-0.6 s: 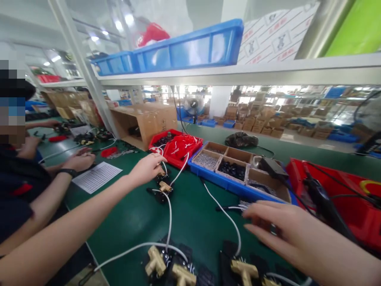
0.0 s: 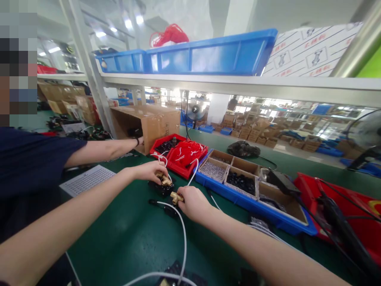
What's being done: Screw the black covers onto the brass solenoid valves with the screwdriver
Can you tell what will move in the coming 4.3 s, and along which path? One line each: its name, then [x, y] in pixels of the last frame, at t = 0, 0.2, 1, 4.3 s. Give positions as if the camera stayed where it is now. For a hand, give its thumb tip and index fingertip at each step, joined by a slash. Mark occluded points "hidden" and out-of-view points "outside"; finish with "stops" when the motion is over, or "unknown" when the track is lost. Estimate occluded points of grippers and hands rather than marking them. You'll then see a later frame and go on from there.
brass solenoid valve: [164, 184] [168, 191] [211, 254] outside
brass solenoid valve: [175, 199] [187, 202] [227, 262] [208, 255]
left hand: [161, 183]/[167, 179] [167, 188]/[173, 188] [199, 242]/[208, 242] unknown
right hand: [176, 200]/[180, 200] [186, 202]/[191, 202] [238, 266]/[233, 263] unknown

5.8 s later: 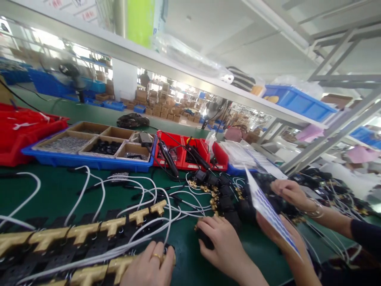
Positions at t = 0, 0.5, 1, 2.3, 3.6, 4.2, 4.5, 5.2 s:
brass solenoid valve: [9, 245] [9, 245] outside hidden outside stops
brass solenoid valve: [48, 240] [48, 240] [48, 240] [16, 249] [39, 255] stops
brass solenoid valve: [82, 235] [82, 235] [82, 235] [56, 243] [77, 248] stops
brass solenoid valve: [113, 228] [113, 228] [113, 228] [91, 238] [108, 242] stops
brass solenoid valve: [138, 218] [138, 218] [138, 218] [119, 231] [135, 235] stops
brass solenoid valve: [158, 210] [158, 210] [158, 210] [143, 226] [158, 233] stops
brass solenoid valve: [158, 210] [158, 210] [157, 210] [157, 224] [178, 232] stops
brass solenoid valve: [120, 268] [120, 268] [120, 268] [120, 268] [120, 268] outside outside hidden
brass solenoid valve: [119, 270] [119, 270] [119, 270] [119, 270] [148, 277] [150, 285] outside hidden
brass solenoid valve: hidden [158, 269] [158, 269] [158, 269] [172, 284] outside outside outside
valve with black cover: [207, 234] [212, 241] [212, 241] [212, 241] [212, 241] [212, 241] [212, 241] hidden
right hand: [205, 239]/[197, 231] [182, 249]/[175, 240] [160, 199]/[158, 203] [160, 193]/[142, 211] outside/[157, 265] outside/[155, 271] outside/[144, 282] unknown

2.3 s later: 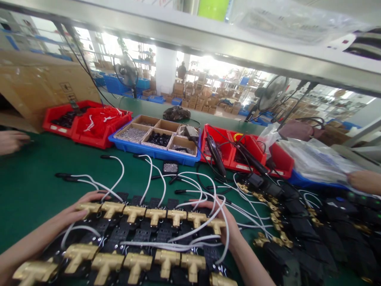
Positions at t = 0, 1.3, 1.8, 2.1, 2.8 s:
brass solenoid valve: [112, 211] [127, 223] stops
brass solenoid valve: [134, 214] [150, 226] stops
brass solenoid valve: [155, 217] [172, 229] stops
brass solenoid valve: [176, 218] [194, 229] stops
brass solenoid valve: [196, 220] [215, 234] stops
brass solenoid valve: [216, 226] [236, 240] stops
brass solenoid valve: [35, 273] [35, 273] [35, 273] [35, 273] outside
brass solenoid valve: [80, 257] [80, 257] [80, 257] [80, 257] [97, 281]
brass solenoid valve: [107, 265] [132, 285] outside outside hidden
brass solenoid valve: [167, 261] [167, 261] [191, 283] outside hidden
brass solenoid valve: [193, 265] outside outside outside hidden
brass solenoid valve: [221, 280] outside outside outside outside
right hand: [216, 192]/[195, 205] outside/[223, 273] outside/[224, 281] outside unknown

